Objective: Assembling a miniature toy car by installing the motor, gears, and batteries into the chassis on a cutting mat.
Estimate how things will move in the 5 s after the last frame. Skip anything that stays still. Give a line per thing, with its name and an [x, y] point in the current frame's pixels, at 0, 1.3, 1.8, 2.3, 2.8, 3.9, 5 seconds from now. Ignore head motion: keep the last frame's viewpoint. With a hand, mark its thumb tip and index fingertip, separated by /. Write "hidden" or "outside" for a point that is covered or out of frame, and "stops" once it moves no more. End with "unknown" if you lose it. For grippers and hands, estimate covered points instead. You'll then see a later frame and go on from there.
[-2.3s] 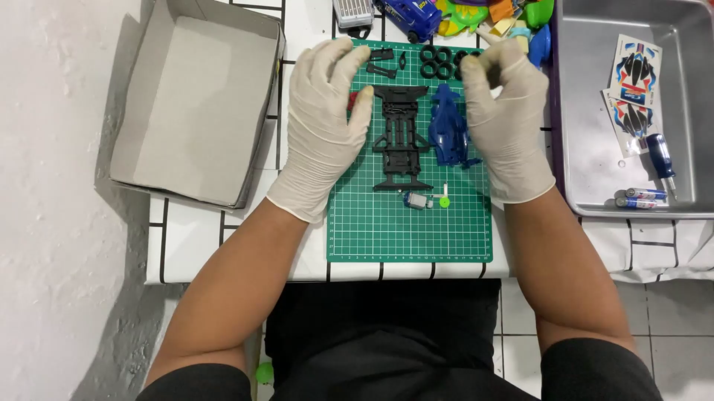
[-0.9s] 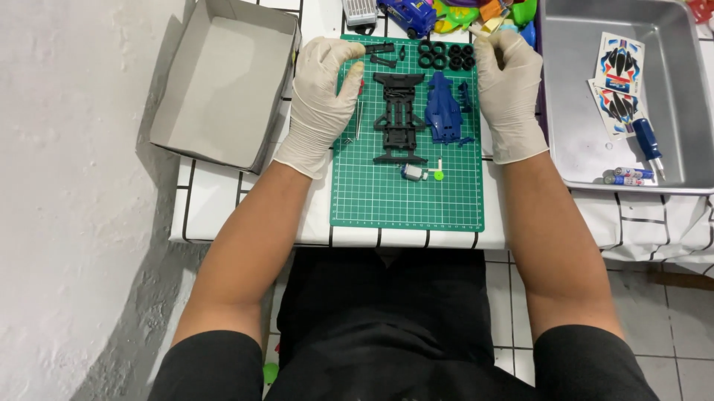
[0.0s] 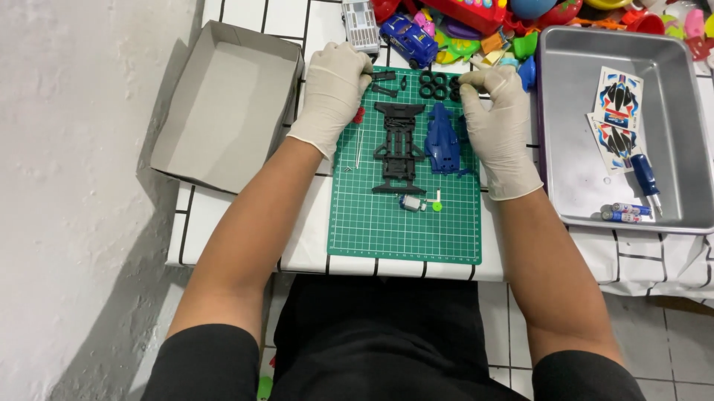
black toy car chassis: [398, 147] [398, 147] [398, 147] [398, 147] [398, 147] [398, 147] [402, 115]
small black plastic gear cover: [383, 76] [408, 101] [397, 108] [398, 110] [399, 111] [398, 110] [408, 78]
left hand: [369, 77]/[367, 74] [392, 99]/[398, 73] [386, 112]/[391, 112] [386, 116]/[389, 119] [384, 117]/[390, 116] [388, 116]/[381, 121] [390, 92]/[385, 75]
right hand: [467, 85]/[461, 84] [420, 109]/[417, 95] [410, 116]/[404, 103] [413, 119]/[408, 107] [412, 119]/[407, 112] [409, 119]/[404, 115] [428, 97]/[432, 87]

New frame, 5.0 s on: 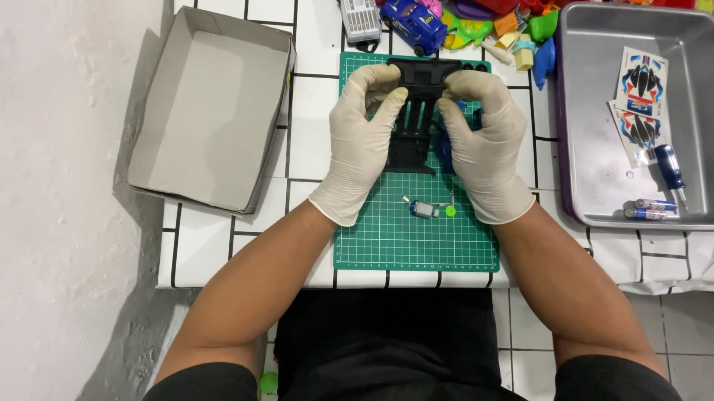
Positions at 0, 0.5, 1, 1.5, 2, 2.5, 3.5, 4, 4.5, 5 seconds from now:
black toy car chassis: [416, 119] [429, 117] [430, 126] [425, 123] [426, 119] [425, 131] [411, 141] [410, 143] [405, 141] [409, 150]
small black plastic gear cover: [423, 76] [443, 91] [442, 101] [436, 94] [439, 91] [434, 88] [419, 93] [415, 96] [407, 102] [408, 112]
left hand: [402, 91]/[396, 72] [423, 104]/[408, 72] [425, 115]/[416, 92] [419, 106]/[413, 88] [416, 105]/[415, 82] [415, 101]/[416, 87] [411, 102]/[406, 98] [413, 106]/[408, 103] [378, 75]/[368, 66] [387, 85]/[389, 73]
right hand: [446, 97]/[452, 87] [444, 114]/[458, 100] [449, 120]/[460, 105] [437, 115]/[447, 105] [437, 111]/[447, 99] [437, 102]/[443, 91] [418, 124]/[422, 94] [422, 121]/[420, 100] [415, 115]/[412, 100] [453, 92]/[448, 82]

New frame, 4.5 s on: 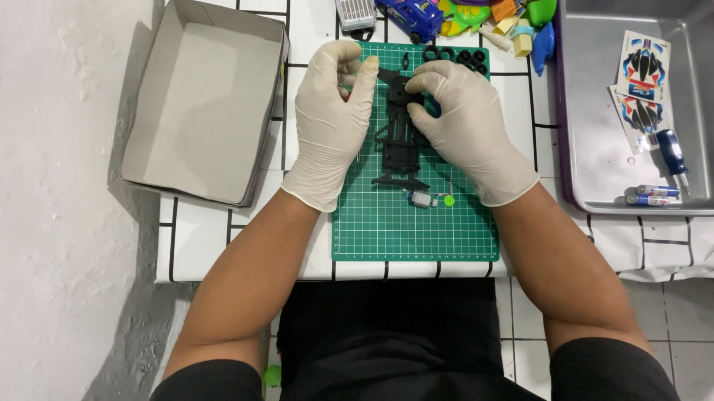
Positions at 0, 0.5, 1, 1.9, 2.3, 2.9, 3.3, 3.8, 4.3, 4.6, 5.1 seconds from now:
L-shaped metal contact strip: [450, 190] [450, 190] [450, 190] [450, 190] [450, 190] [450, 190] [450, 190] [450, 190] [457, 172] [453, 126] [431, 125]
left hand: [372, 62]/[362, 53] [382, 73]/[384, 61] [365, 76]/[375, 62] [362, 77]/[382, 59] [362, 81]/[365, 81] [353, 60]/[363, 59] [382, 73]/[386, 65] [407, 139]/[412, 105] [419, 121]/[419, 101] [441, 149]/[444, 122] [424, 106]/[419, 124]
right hand: [411, 104]/[409, 88] [450, 79]/[445, 68] [512, 44]/[515, 78] [497, 52]/[514, 84] [498, 58]/[490, 69] [480, 74]/[479, 66] [440, 179]/[431, 178] [474, 190]/[457, 177] [470, 166]/[467, 167] [461, 118]/[457, 120] [448, 118]/[450, 111]

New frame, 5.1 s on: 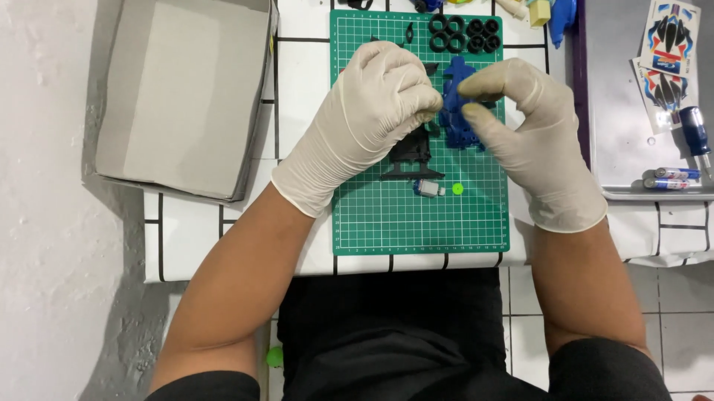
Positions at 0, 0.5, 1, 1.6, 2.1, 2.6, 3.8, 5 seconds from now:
L-shaped metal contact strip: [441, 110] [431, 126] [414, 132] [410, 135] [409, 137] hidden [414, 143] [414, 143]
left hand: [434, 89]/[428, 110] [399, 100]/[430, 56] [391, 108]/[415, 74] [388, 107]/[413, 74] [391, 109]/[414, 73] [393, 110]/[416, 71] stops
right hand: [461, 103]/[464, 95] [440, 120]/[441, 123] [423, 134]/[423, 138] [423, 134]/[424, 130] [418, 138]/[412, 136] [415, 142]/[407, 135] [434, 133]/[421, 137] [419, 165]/[424, 172]

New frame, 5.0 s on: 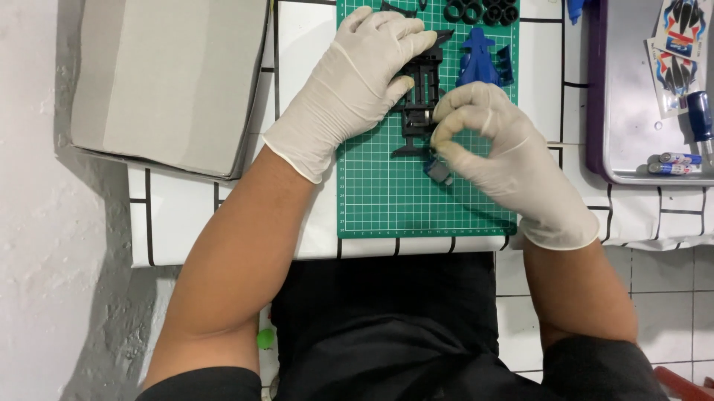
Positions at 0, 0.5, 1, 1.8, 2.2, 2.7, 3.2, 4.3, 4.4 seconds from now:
small metal contact clip: [433, 150] [456, 55] [455, 63] [460, 69] [469, 71] [468, 71] [470, 69] [416, 111] [415, 112]
left hand: [406, 83]/[431, 38] [463, 78]/[447, 61] [455, 62]/[449, 59] [462, 61]/[469, 54] [471, 67]/[473, 58] [472, 64]/[468, 60] [475, 70]/[477, 54] [409, 80]/[421, 35] [408, 79]/[419, 37]
right hand: [435, 144]/[442, 151] [461, 55]/[460, 63] [462, 68]/[467, 63] [463, 66]/[470, 75] [471, 65]/[475, 75] [471, 64]/[470, 78] [474, 62]/[476, 74] [419, 106]/[426, 112] [417, 107]/[425, 110]

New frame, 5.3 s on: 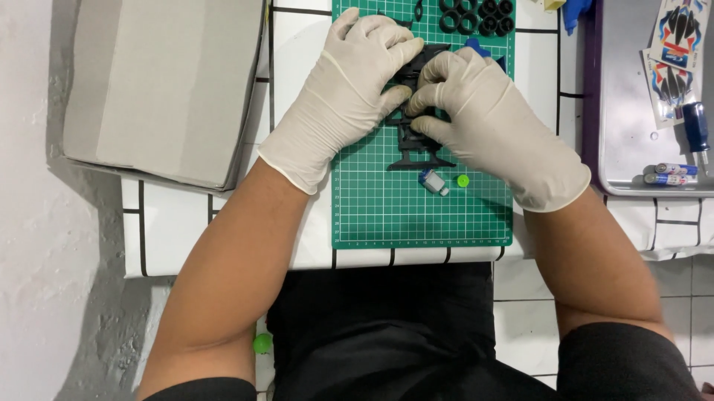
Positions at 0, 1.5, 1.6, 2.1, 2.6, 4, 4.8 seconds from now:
left hand: [405, 91]/[419, 46] [402, 91]/[420, 46] [403, 91]/[421, 47] [403, 91]/[419, 50] [404, 92]/[422, 49] [406, 44]/outside [421, 81]/outside
right hand: [414, 121]/[411, 112] [423, 120]/[421, 107] [428, 122]/[425, 112] [431, 123]/[428, 125] [430, 126]/[420, 115] [499, 74]/[522, 101] [432, 197]/[445, 192]

